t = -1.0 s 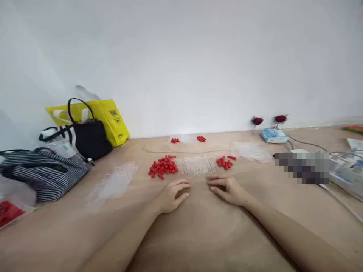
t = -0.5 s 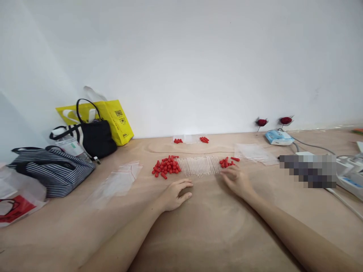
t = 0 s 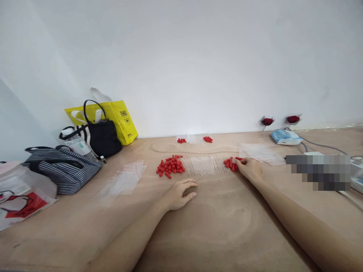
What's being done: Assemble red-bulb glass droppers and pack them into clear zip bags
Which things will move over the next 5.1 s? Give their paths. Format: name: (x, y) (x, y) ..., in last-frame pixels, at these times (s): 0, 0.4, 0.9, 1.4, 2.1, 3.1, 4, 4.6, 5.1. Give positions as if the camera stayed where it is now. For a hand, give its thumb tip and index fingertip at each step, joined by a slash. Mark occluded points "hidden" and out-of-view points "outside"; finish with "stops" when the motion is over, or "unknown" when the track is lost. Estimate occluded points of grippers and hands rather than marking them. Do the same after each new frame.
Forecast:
clear glass dropper tube: hidden hidden hidden (221, 165) (217, 162) (194, 186) (201, 180) stops
left hand: (195, 195)/(199, 187) (195, 195)/(199, 187) (195, 195)/(199, 187) (195, 195)/(199, 187) (193, 188)/(197, 179) (192, 176)/(196, 177) (199, 182)/(201, 180) (199, 183)/(201, 183) (199, 183)/(201, 184)
right hand: (237, 160)/(239, 165) (235, 158)/(235, 163) (229, 161)/(227, 165) (222, 168)/(226, 172) (223, 169)/(224, 173) (215, 176)/(211, 174) (207, 182)/(205, 181) (208, 184)/(206, 184) (208, 184)/(207, 185)

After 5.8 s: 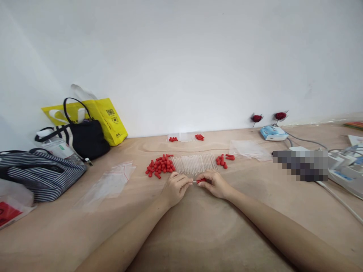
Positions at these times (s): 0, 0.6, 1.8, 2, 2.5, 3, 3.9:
red rubber bulb: (201, 181) (201, 182) (200, 182) (201, 182) (203, 174) (205, 163) (226, 155)
clear glass dropper tube: (193, 182) (193, 182) (194, 183) (194, 182) (194, 177) (196, 174) (230, 165)
left hand: (192, 182)/(193, 183) (191, 182)/(193, 184) (190, 182)/(194, 183) (190, 182)/(194, 184) (189, 179)/(193, 179) (193, 182)/(195, 175) (191, 181)/(193, 172)
right hand: (198, 183)/(196, 185) (197, 185)/(196, 184) (200, 184)/(198, 184) (199, 184)/(198, 184) (201, 178)/(201, 173) (201, 169)/(199, 166) (230, 156)/(231, 158)

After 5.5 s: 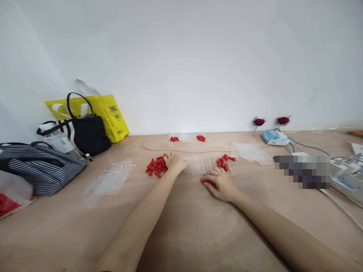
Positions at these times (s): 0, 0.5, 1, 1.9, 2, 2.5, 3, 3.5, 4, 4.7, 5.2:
red rubber bulb: (205, 181) (206, 181) (207, 177) (205, 180) (205, 180) (204, 182) (203, 181) (206, 182) (205, 181) (231, 150) (227, 157)
clear glass dropper tube: hidden hidden (194, 174) (195, 180) (195, 181) (196, 182) (195, 180) (195, 182) (195, 182) (232, 166) (231, 167)
left hand: (185, 161)/(178, 159) (185, 159)/(181, 160) (189, 179)/(192, 178) (190, 181)/(193, 181) (190, 181)/(194, 181) (190, 183)/(195, 184) (190, 183)/(195, 182) (191, 183)/(192, 185) (191, 183)/(193, 185) (194, 185)/(196, 181) (194, 186)/(197, 184)
right hand: (206, 184)/(202, 183) (205, 184)/(202, 182) (205, 178)/(201, 174) (201, 182)/(200, 184) (200, 183)/(200, 185) (200, 184)/(201, 185) (200, 185)/(200, 184) (201, 185)/(202, 186) (201, 184)/(202, 185) (225, 153)/(228, 152) (228, 157)/(231, 156)

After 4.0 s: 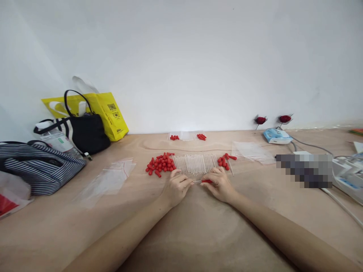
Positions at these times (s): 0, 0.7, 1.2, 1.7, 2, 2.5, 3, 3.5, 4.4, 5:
red rubber bulb: (206, 181) (233, 149) (228, 156) stops
clear glass dropper tube: (196, 181) (234, 165) (232, 166) (236, 167) stops
red rubber bulb: (233, 158) hidden hidden (234, 157) (236, 156) (235, 156) (214, 169) (207, 184) (207, 184) (205, 180)
left hand: (192, 182)/(194, 184) (195, 185)/(197, 181) (195, 185)/(197, 184) (195, 185)/(197, 185) (195, 185)/(198, 185) (195, 185)/(197, 185) (186, 176)/(186, 177) (188, 160)/(183, 161) (189, 178)/(192, 179) (189, 180)/(194, 181)
right hand: (202, 184)/(203, 184) (226, 152)/(229, 151) (229, 156)/(232, 155) (236, 158)/(235, 158) (235, 158)/(236, 158) (235, 158)/(235, 158) (218, 172)/(213, 168) (209, 188)/(205, 184) (206, 185)/(204, 184) (204, 182)/(203, 183)

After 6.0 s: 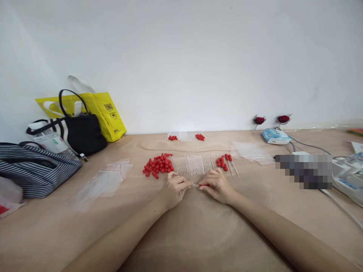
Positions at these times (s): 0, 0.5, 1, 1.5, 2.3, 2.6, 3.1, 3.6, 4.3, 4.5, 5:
red rubber bulb: (203, 184) (205, 186) (206, 183) (202, 183) (202, 184) (205, 179) (218, 157) (228, 151) (229, 154) (229, 155) (230, 158)
clear glass dropper tube: (195, 185) (196, 186) (196, 183) (194, 183) (194, 184) (194, 181) (208, 172) (234, 166) stops
red rubber bulb: hidden hidden hidden hidden hidden hidden hidden hidden (222, 162) (223, 162) (206, 181)
left hand: (189, 185)/(194, 186) (190, 187)/(195, 188) (192, 184)/(196, 179) (191, 184)/(194, 184) (191, 185)/(194, 187) (191, 183)/(194, 182) (194, 189)/(197, 177) (192, 186)/(195, 183) (188, 180)/(191, 181) (187, 174)/(188, 174) (191, 165)/(186, 167)
right hand: (200, 188)/(200, 189) (199, 188)/(200, 189) (203, 184)/(203, 184) (201, 185)/(199, 184) (200, 186)/(198, 186) (203, 182)/(204, 176) (216, 159)/(217, 151) (225, 155)/(225, 153) (221, 160)/(225, 165) (223, 159)/(223, 165) (206, 182)/(208, 184)

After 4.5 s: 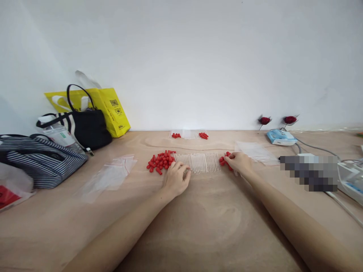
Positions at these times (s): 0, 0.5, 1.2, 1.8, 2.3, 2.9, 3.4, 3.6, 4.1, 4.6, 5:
red rubber bulb: (226, 160) (209, 179) (208, 181) (208, 181) (207, 180) (205, 181) (204, 183) (203, 183) (206, 179) stops
clear glass dropper tube: hidden hidden (188, 172) (194, 181) (198, 180) stops
left hand: (190, 171)/(191, 171) (194, 163)/(188, 164) (189, 172)/(188, 174) (189, 182)/(189, 180) (196, 180)/(197, 181) (195, 180)/(199, 182) (194, 182)/(200, 184) (194, 183)/(201, 185) (196, 180)/(200, 176) (195, 180)/(198, 182) (195, 180)/(198, 182)
right hand: (226, 158)/(226, 163) (208, 180)/(210, 181) (209, 184)/(209, 182) (207, 183)/(205, 181) (206, 182)/(204, 181) (205, 183)/(202, 181) (204, 185)/(202, 185) (204, 185)/(201, 185) (206, 180)/(203, 180) (204, 182)/(202, 182) (203, 183)/(201, 182)

